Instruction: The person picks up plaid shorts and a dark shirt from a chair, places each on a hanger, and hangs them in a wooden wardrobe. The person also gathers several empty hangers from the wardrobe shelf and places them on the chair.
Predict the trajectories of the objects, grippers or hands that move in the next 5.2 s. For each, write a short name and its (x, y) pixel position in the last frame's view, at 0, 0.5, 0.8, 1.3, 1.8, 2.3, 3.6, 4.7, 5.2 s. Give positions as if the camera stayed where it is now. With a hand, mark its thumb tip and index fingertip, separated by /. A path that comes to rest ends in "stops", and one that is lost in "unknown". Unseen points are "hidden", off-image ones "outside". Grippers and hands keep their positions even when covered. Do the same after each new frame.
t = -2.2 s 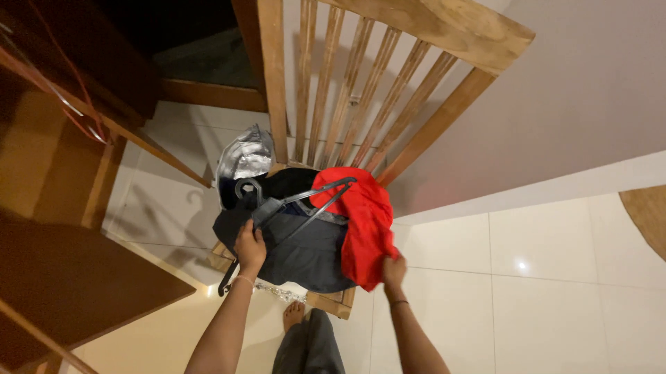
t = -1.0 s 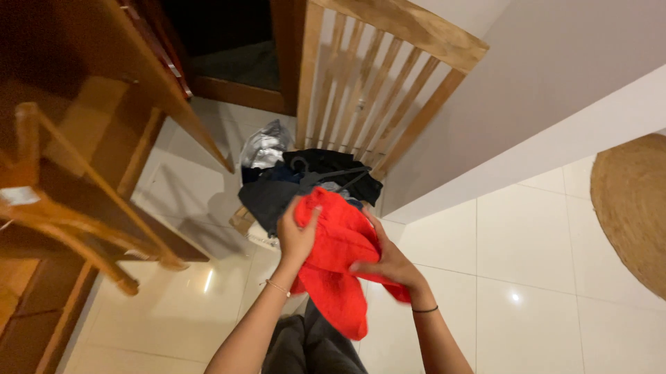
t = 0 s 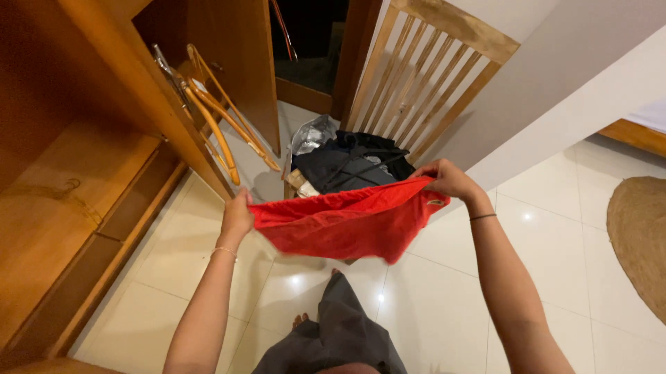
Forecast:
red shorts: (343, 223) (343, 224) (347, 220) (357, 210) (341, 219) (340, 213) (339, 224) (408, 212) (376, 168)
left hand: (246, 214)/(250, 203) (235, 204)/(237, 212) (247, 202)/(239, 206) (242, 196)/(236, 196) (232, 191)/(227, 179) (317, 200)/(305, 185) (319, 179)/(322, 160) (381, 198)/(377, 193) (347, 157)/(343, 153)
right hand: (420, 191)/(408, 180) (445, 172)/(438, 171) (467, 168)/(458, 167) (468, 161)/(455, 157) (428, 165)/(436, 176) (368, 173)/(368, 171) (400, 172)/(395, 161) (438, 194)/(433, 189) (400, 136)/(397, 130)

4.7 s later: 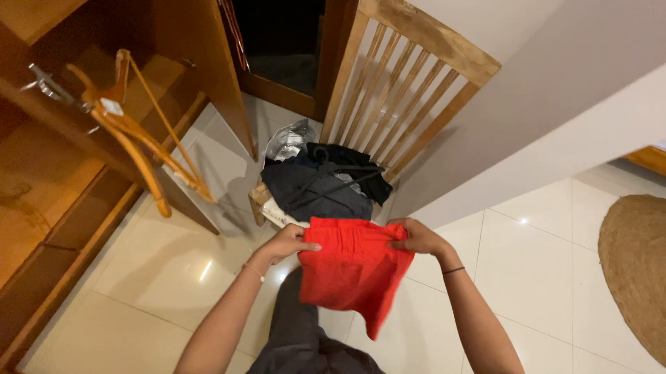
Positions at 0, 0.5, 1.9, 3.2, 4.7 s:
red shorts: (352, 265) (337, 196) (373, 201) (347, 193) (332, 181)
dark grey plastic hanger: (331, 180) (331, 180) (331, 180) (336, 164) (313, 161)
left hand: (322, 248)/(322, 238) (308, 181)/(305, 175) (338, 210)/(341, 209) (316, 189)/(316, 181) (298, 184)/(293, 174)
right hand: (388, 248)/(383, 239) (367, 161)/(364, 155) (395, 189)/(393, 188) (364, 150)/(359, 125) (342, 142)/(343, 141)

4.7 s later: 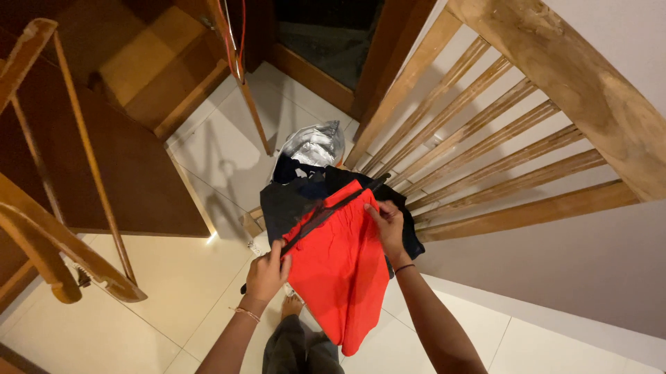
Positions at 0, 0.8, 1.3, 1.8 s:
red shorts: (338, 265) (336, 266) (336, 278) (340, 282)
dark grey plastic hanger: (321, 218) (328, 245) (328, 264) (331, 299)
left hand: (289, 259)/(285, 243) (288, 263)/(293, 250) (289, 268)/(290, 261) (313, 276)/(300, 267)
right hand: (366, 205)/(369, 203) (376, 205)/(374, 221) (386, 268)/(401, 227) (332, 305)/(318, 292)

